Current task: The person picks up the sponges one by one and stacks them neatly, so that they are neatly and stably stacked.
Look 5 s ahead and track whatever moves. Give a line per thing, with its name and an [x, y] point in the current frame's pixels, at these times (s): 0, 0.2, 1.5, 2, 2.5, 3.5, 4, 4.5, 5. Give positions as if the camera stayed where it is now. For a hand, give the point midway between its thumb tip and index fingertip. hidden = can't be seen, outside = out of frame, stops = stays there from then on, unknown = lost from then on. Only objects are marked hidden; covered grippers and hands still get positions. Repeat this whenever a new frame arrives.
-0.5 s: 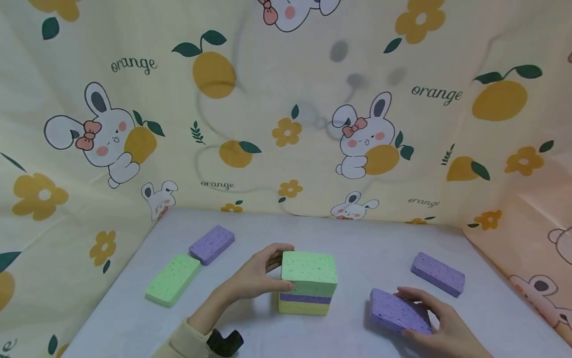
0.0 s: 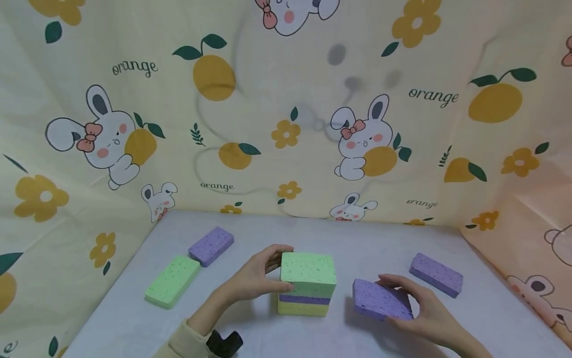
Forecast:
purple sponge: [382, 300] [379, 297] [323, 259] [309, 263] stops
right hand: [390, 297] [387, 293] [332, 258] [319, 259] [319, 255] [319, 258] [320, 260] stops

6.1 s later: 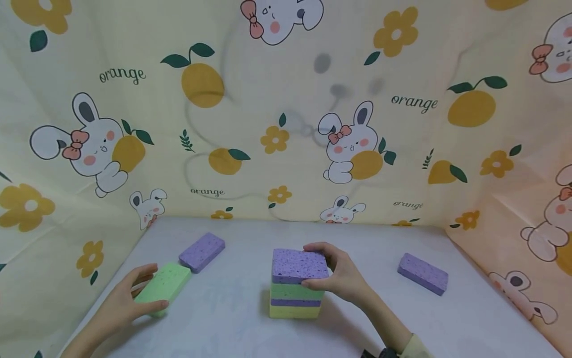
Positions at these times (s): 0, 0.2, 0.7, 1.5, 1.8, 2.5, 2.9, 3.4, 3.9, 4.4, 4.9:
purple sponge: [300, 266] [300, 267] [300, 266] [300, 267] [300, 267] [300, 268] [300, 267] [300, 267] [300, 270] [300, 277] [300, 279]
green sponge: [164, 287] [163, 288] [163, 288] [163, 287] [163, 287] [157, 283] [169, 275] [217, 254] [278, 246] [299, 252] [302, 257]
left hand: [172, 281] [172, 282] [171, 285] [172, 287] [171, 287] [165, 279] [172, 272] [217, 255] [274, 245] [294, 248] [298, 250]

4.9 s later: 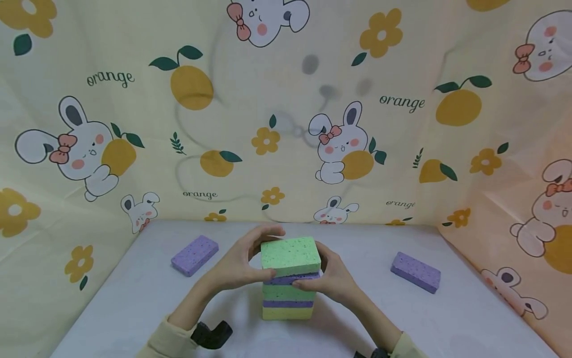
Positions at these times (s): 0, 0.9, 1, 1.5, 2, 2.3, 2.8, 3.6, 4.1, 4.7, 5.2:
right hand: [304, 264] [304, 263] [304, 263] [304, 265] [305, 266] [318, 260] [394, 253] [423, 260] [422, 265] stops

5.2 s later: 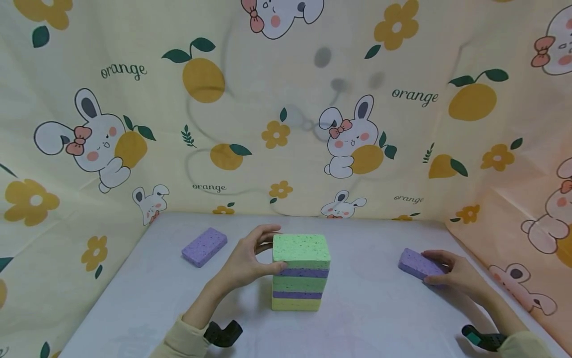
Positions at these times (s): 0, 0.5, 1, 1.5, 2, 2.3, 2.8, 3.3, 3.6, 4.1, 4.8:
green sponge: [301, 252] [301, 252] [302, 251] [301, 252] [301, 252] [301, 252] [301, 252] [301, 252] [301, 253] [301, 254] [301, 265]
purple sponge: [424, 266] [415, 265] [407, 262] [396, 261] [389, 260] [386, 258] [378, 249] [364, 236] [351, 232] [325, 234] [300, 246]
right hand: [429, 264] [422, 261] [414, 258] [403, 258] [397, 257] [394, 255] [387, 245] [372, 232] [359, 227] [334, 230] [311, 238]

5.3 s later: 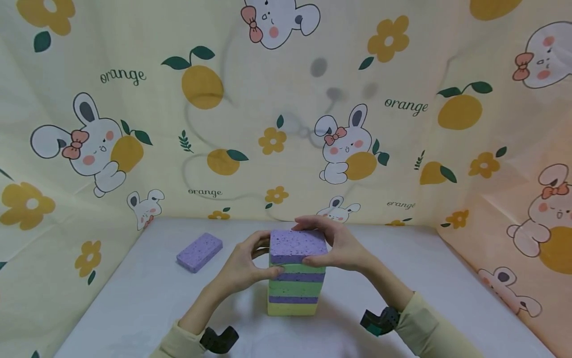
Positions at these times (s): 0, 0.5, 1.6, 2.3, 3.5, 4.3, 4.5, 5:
left hand: [289, 251] [289, 251] [259, 241] [202, 243] [201, 252] [200, 253] [200, 252] [200, 247]

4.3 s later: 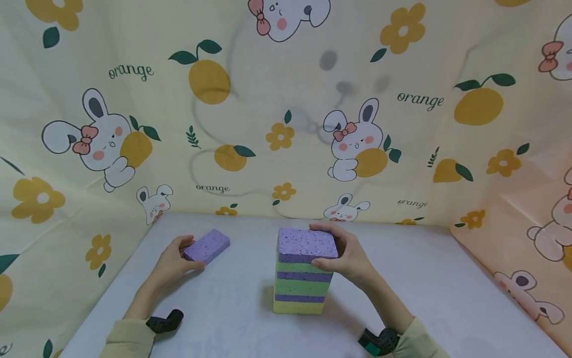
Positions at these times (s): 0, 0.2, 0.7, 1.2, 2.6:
purple sponge: [307, 246] [308, 245] [308, 246] [308, 245] [306, 257]
purple sponge: [206, 247] [207, 248] [209, 243] [216, 230] [307, 231]
left hand: [207, 249] [207, 248] [207, 243] [213, 231] [293, 230]

